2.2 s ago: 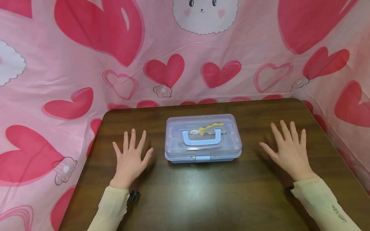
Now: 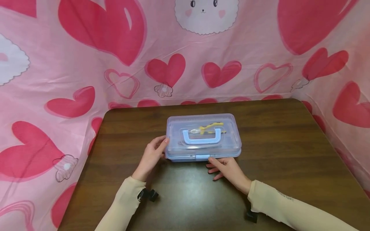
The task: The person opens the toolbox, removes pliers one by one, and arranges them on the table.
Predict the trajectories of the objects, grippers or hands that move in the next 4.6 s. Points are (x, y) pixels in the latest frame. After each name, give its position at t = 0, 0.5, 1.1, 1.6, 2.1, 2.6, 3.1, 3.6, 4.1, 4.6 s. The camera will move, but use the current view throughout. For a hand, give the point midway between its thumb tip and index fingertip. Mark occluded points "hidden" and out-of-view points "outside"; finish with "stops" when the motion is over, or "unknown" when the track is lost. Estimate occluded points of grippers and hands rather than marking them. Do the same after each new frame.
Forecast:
right hand: (208, 163) (208, 161) (207, 161) (208, 161) (207, 161) (208, 164) (209, 167) (209, 172) (211, 168) (233, 165)

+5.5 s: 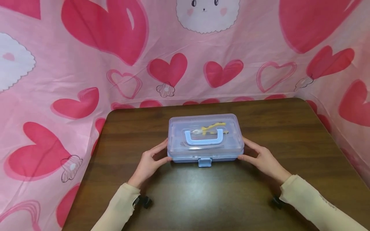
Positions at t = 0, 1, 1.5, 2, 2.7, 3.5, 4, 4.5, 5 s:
left hand: (170, 150) (164, 143) (161, 132) (161, 119) (162, 113) (166, 116) (168, 116) stops
right hand: (241, 147) (245, 139) (247, 126) (247, 117) (244, 118) (237, 117) (234, 117) (235, 121) (234, 121)

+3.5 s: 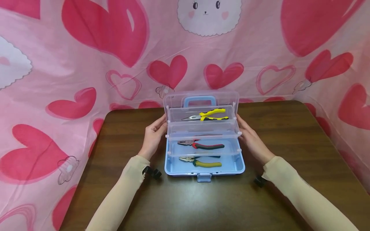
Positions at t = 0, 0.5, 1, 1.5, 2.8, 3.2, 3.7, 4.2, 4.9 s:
yellow and black needle-nose pliers: (206, 116) (206, 116) (206, 116) (206, 116) (206, 116) (206, 116) (198, 96) (201, 95) (203, 94)
left hand: (166, 118) (168, 118) (169, 121) (170, 121) (167, 148) (166, 152) stops
right hand: (237, 120) (234, 120) (235, 123) (234, 124) (226, 103) (210, 100) (203, 98) stops

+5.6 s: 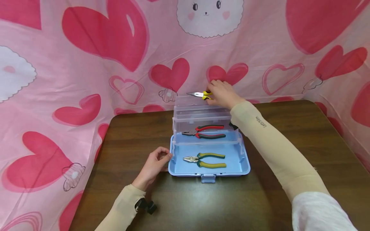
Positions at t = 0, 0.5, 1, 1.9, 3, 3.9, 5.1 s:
yellow and black needle-nose pliers: (208, 96) (212, 95) (222, 102) (264, 126) (315, 140) (316, 139) (318, 143)
right hand: (208, 98) (213, 98) (225, 104) (268, 128) (320, 142) (321, 139) (271, 130)

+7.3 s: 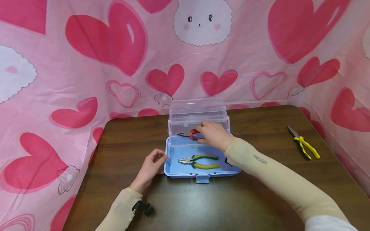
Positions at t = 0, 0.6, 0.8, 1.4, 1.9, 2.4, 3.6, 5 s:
red and black pliers: (197, 135) (197, 136) (197, 136) (199, 134) (203, 132) (218, 132) (274, 139) (278, 139)
right hand: (197, 139) (196, 138) (196, 138) (198, 136) (204, 135) (220, 134) (277, 143) (283, 143)

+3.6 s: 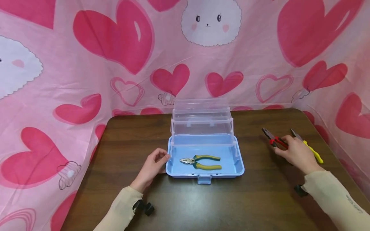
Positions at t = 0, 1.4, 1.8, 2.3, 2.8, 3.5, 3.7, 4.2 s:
right hand: (281, 146) (287, 147) (287, 147) (288, 148) (289, 146) (276, 141) (269, 142) (248, 144)

